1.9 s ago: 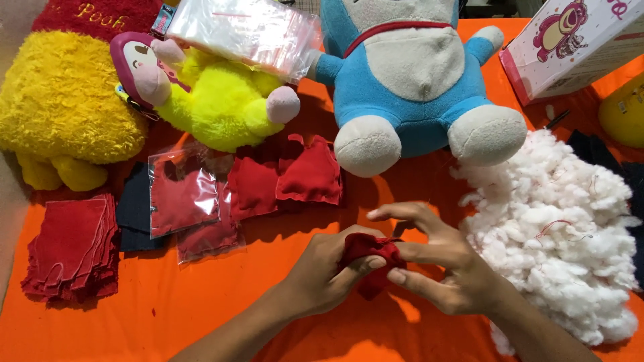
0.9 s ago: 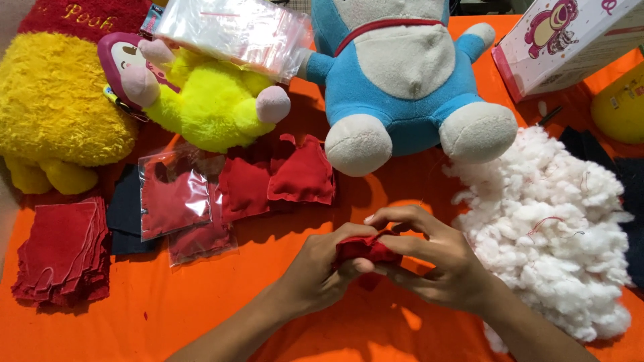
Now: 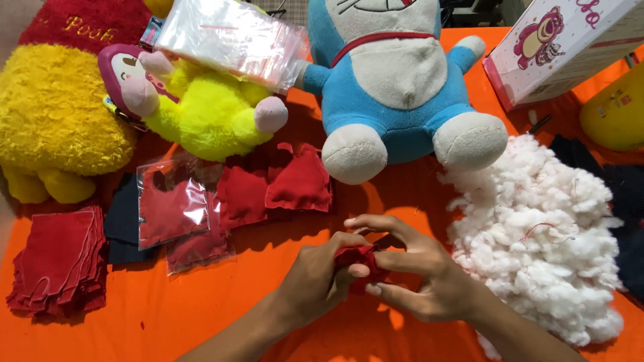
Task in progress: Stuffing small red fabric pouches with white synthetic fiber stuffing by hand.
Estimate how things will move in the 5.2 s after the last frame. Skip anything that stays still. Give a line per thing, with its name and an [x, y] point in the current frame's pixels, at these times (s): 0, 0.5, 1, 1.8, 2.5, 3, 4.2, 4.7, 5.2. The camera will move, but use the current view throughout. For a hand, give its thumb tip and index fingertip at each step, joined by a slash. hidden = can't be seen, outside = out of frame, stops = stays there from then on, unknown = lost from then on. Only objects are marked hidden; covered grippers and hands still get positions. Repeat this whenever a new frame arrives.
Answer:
red fabric pouch: [362, 264] [357, 270] [351, 262] [359, 246] [362, 251] [365, 257] [361, 250] stops
left hand: [361, 271]/[364, 248] [362, 273]/[363, 264] [358, 261]/[352, 260] [365, 257]/[372, 237] [373, 260]/[379, 247] [378, 268]/[383, 264] [366, 254]/[374, 239] [363, 263]/[377, 249] [366, 260]/[378, 248]
right hand: [367, 285]/[355, 272] [365, 289]/[351, 276] [355, 289]/[353, 273] [386, 257]/[378, 243] [379, 273]/[386, 260] [391, 274]/[388, 276] [375, 265]/[390, 248] [385, 262]/[394, 271] [382, 259]/[381, 260]

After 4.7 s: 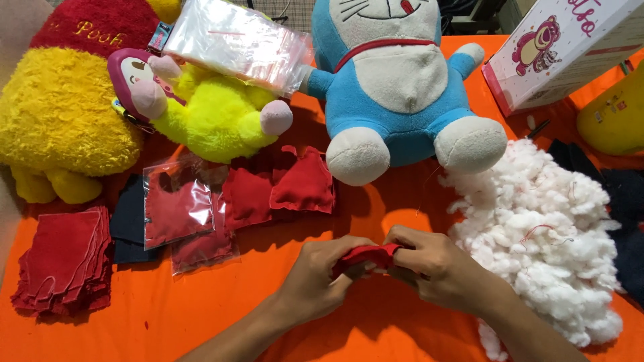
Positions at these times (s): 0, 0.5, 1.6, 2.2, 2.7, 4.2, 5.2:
red fabric pouch: [364, 256] [363, 252] [357, 221] [366, 232] [367, 233] [366, 234] [373, 246]
left hand: [364, 263]/[379, 250] [368, 260]/[379, 249] [352, 224]/[354, 228] [363, 235]/[363, 233] [365, 237]/[366, 235] [364, 236]/[361, 241] [371, 259]/[374, 234]
right hand: [387, 263]/[395, 271] [384, 260]/[383, 261] [457, 216]/[446, 197] [448, 227]/[419, 211] [447, 227]/[435, 212] [446, 227]/[426, 219] [408, 237]/[414, 228]

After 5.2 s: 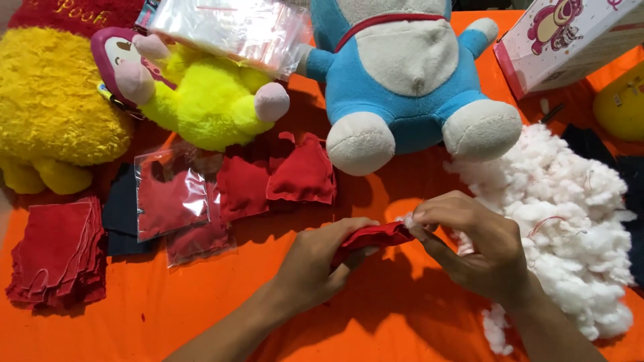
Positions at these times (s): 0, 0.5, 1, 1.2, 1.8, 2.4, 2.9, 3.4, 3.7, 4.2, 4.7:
red fabric pouch: [374, 237] [369, 240] [374, 244] [371, 248] [354, 223] [362, 232] [363, 240] [364, 244] [373, 259] [375, 264] [374, 264]
small tuft of white stuffing: [409, 219] [399, 220] [403, 226] [404, 229] [432, 209] [409, 215] hidden hidden hidden hidden hidden
left hand: [373, 250]/[376, 224] [370, 249]/[374, 226] [371, 253]/[383, 232] [376, 257]/[384, 237] [354, 229]/[354, 214] [365, 241]/[366, 224] [372, 247]/[377, 227] [371, 249]/[375, 231] [378, 260]/[385, 240] [367, 254]/[369, 246] [369, 262]/[372, 226]
right hand: [411, 229]/[418, 220] [391, 263]/[389, 250] [391, 258]/[389, 246] [388, 265]/[375, 251] [417, 224]/[424, 192] [415, 223]/[422, 202] [388, 276]/[371, 237] [392, 285]/[371, 241] [392, 289]/[364, 259] [401, 272]/[382, 250] [379, 291]/[357, 257]

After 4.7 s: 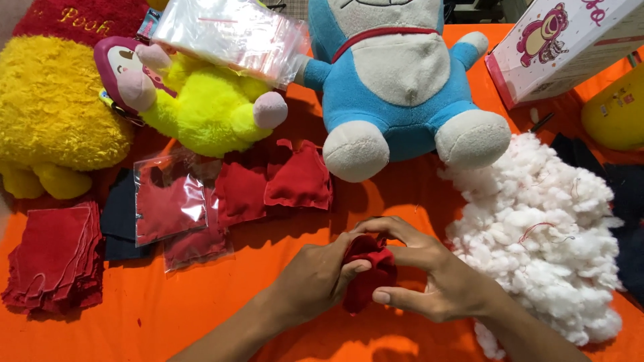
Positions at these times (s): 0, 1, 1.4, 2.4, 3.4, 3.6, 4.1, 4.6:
red fabric pouch: [368, 269] [367, 257] [372, 251] [426, 308] [397, 293] [388, 291] [375, 258] [375, 254]
small tuft of white stuffing: hidden hidden hidden hidden hidden [473, 259] [398, 222] [398, 218]
left hand: [364, 267]/[367, 232] [365, 255]/[376, 244] [361, 244]/[361, 251] [417, 307]/[424, 295] [387, 292]/[398, 281] [382, 287]/[391, 278] [365, 251]/[373, 248] [366, 244]/[370, 250]
right hand: [373, 296]/[352, 263] [382, 271]/[379, 261] [499, 278]/[498, 224] [524, 302]/[540, 254] [513, 286]/[520, 274] [473, 269]/[480, 258] [409, 242]/[396, 233] [409, 238]/[405, 232]

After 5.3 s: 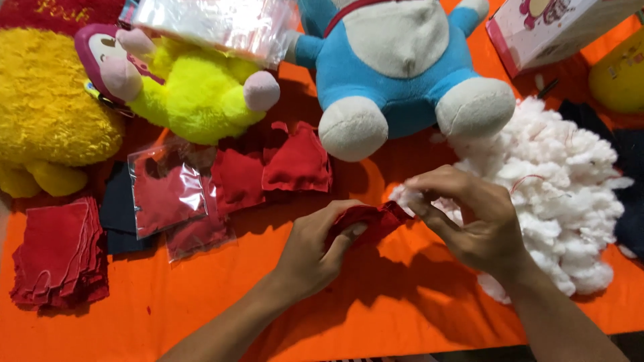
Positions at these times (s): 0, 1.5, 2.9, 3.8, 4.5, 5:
red fabric pouch: [367, 223] [372, 240] [370, 239] [360, 219] [368, 224] [370, 224]
small tuft of white stuffing: [406, 197] [415, 210] [415, 210] hidden hidden [405, 181]
left hand: [357, 224]/[368, 212] [370, 241]/[374, 228] [367, 239]/[369, 227] [345, 205]/[346, 220] [354, 214]/[361, 221] [356, 214]/[356, 225]
right hand: [410, 204]/[410, 186] [391, 241]/[390, 227] [377, 259]/[373, 246] [401, 211]/[398, 207] [421, 208]/[397, 187] [413, 187]/[415, 184]

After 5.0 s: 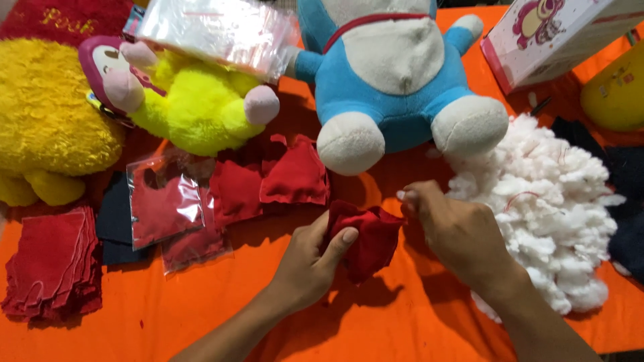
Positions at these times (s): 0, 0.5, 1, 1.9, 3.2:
red fabric pouch: [366, 237] [365, 235] [365, 238] [356, 230] [353, 244]
small tuft of white stuffing: [401, 195] [396, 198] [400, 204] [391, 186] [375, 211]
left hand: [352, 228]/[353, 239] [352, 225]/[354, 236] [352, 228]/[362, 231] [347, 233]/[352, 218] [356, 251]/[362, 229]
right hand: [410, 201]/[411, 198] [404, 220]/[394, 201] [412, 209]/[409, 209] [413, 208]/[400, 195] [392, 246]/[381, 241]

